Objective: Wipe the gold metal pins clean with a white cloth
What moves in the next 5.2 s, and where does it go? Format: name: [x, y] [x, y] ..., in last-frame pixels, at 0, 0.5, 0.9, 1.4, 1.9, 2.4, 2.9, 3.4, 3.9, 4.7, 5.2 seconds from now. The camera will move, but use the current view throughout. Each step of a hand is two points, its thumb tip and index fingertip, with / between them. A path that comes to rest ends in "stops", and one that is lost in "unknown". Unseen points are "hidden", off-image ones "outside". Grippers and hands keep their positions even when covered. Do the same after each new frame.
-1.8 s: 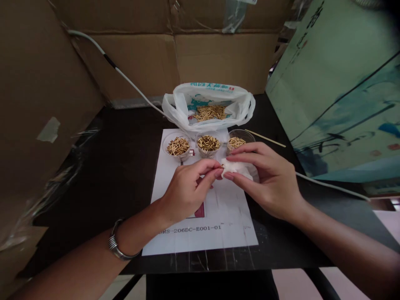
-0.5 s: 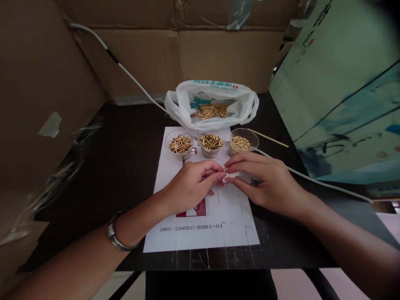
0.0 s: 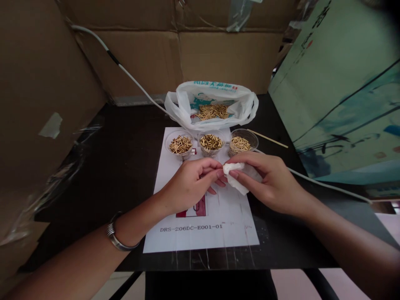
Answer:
gold metal pin: [223, 168] [224, 168] [224, 171] [226, 169] [226, 167] [226, 168] [226, 171] [226, 173] [227, 174] stops
left hand: [225, 171]/[228, 174] [226, 170]/[229, 173] [226, 173]/[230, 174] [227, 172]/[229, 172] [225, 172]/[228, 170] [224, 175]/[226, 172] [224, 176]/[227, 174] [220, 181]/[222, 186] stops
right hand: [233, 175]/[226, 168] [232, 171]/[228, 165] [231, 178]/[226, 175] [233, 176]/[229, 171] [234, 175]/[229, 168] [231, 176]/[229, 170] [236, 179]/[226, 174] [239, 178]/[232, 178] [240, 177]/[233, 178] stops

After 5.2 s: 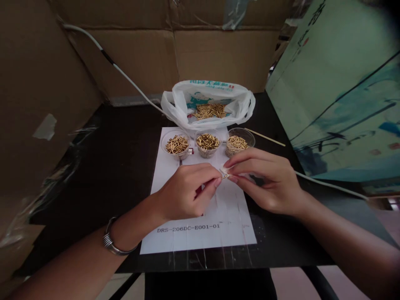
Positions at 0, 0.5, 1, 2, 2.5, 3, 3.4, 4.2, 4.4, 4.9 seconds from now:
white cloth: [226, 172] [226, 173] [227, 178] [244, 178] [241, 176] [250, 167] [250, 179] [260, 163] [262, 160] [268, 150]
left hand: [217, 183]/[220, 188] [218, 183]/[221, 188] [214, 185]/[219, 189] [208, 184]/[215, 188] [210, 183]/[215, 187] [217, 180]/[223, 178] [221, 182]/[224, 185] [222, 182]/[225, 183] [222, 181]/[224, 183] [220, 178]/[223, 179]
right hand: [236, 179]/[230, 179] [237, 180]/[232, 180] [235, 182]/[230, 184] [233, 181]/[231, 183] [229, 180]/[230, 181] [236, 172]/[231, 166] [235, 178]/[227, 178] [236, 142]/[232, 143] [236, 141]/[234, 142] [241, 149]/[238, 146]

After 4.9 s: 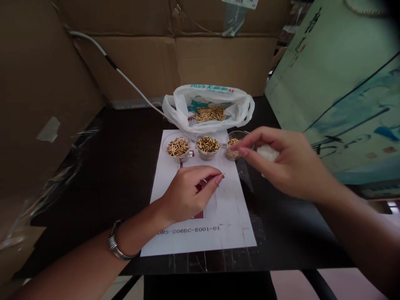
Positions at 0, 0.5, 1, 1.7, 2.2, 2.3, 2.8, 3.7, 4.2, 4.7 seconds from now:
white cloth: [267, 153] [254, 173] [254, 175] [255, 174] [258, 170] [259, 170] [258, 170] [256, 170] stops
thin gold metal pin: [235, 151] [229, 168] [229, 171] [226, 170] stops
left hand: [220, 180]/[224, 181] [221, 178]/[225, 177] [224, 180]/[232, 177] [220, 173]/[226, 170] [217, 170]/[222, 175] [219, 171]/[220, 178] stops
right hand: [241, 152]/[238, 149] [233, 172]/[227, 158] [229, 174]/[228, 154] [232, 172]/[231, 151] [234, 171]/[236, 146] [233, 170]/[237, 146] [234, 169]/[239, 145] [232, 168]/[238, 147] [231, 168]/[236, 152] [230, 167]/[239, 158]

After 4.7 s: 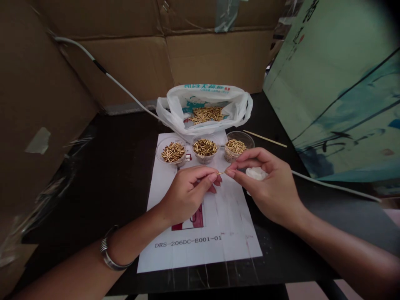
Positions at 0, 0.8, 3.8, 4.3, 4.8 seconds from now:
white cloth: [256, 174] [255, 174] hidden hidden [321, 230]
gold metal pin: hidden hidden hidden [173, 152] [177, 144]
left hand: [217, 176]/[223, 184] [217, 177]/[223, 184] [184, 124]/[178, 122] [171, 152]/[170, 152] [177, 148]/[176, 149]

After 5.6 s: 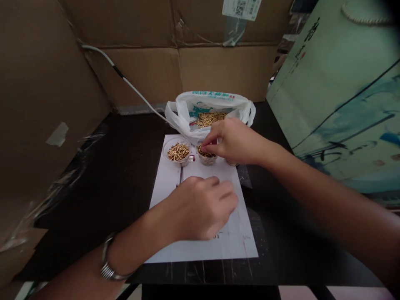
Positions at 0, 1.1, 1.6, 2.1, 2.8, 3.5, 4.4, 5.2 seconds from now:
white cloth: hidden hidden [262, 182] [259, 185] [254, 190] [253, 187] [235, 185] [236, 185]
gold metal pin: hidden hidden [225, 188] [229, 191] [225, 184] [224, 179] stops
short gold metal pin: [201, 148] [217, 186] [233, 172] [229, 178] [228, 183] [226, 179] hidden hidden
right hand: [206, 148]/[203, 150] [229, 190]/[221, 189] [237, 176]/[235, 174] [237, 179]/[236, 177] [232, 183]/[228, 185] [231, 184]/[226, 183] [233, 188]/[225, 176] [232, 192]/[226, 181]

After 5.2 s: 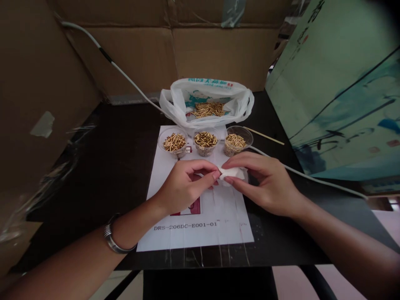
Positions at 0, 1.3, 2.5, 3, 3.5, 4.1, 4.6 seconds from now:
white cloth: [233, 174] [232, 175] [229, 176] [230, 178] [229, 182] stops
left hand: [220, 175]/[224, 177] [217, 173]/[220, 172] [218, 174]/[223, 175] [218, 176]/[222, 177] [214, 178]/[219, 180] [206, 179]/[214, 181] [212, 179]/[218, 180]
right hand: [229, 181]/[223, 171] [232, 176]/[228, 174] [234, 173]/[227, 174] [233, 175]/[228, 174] [230, 177]/[226, 178] stops

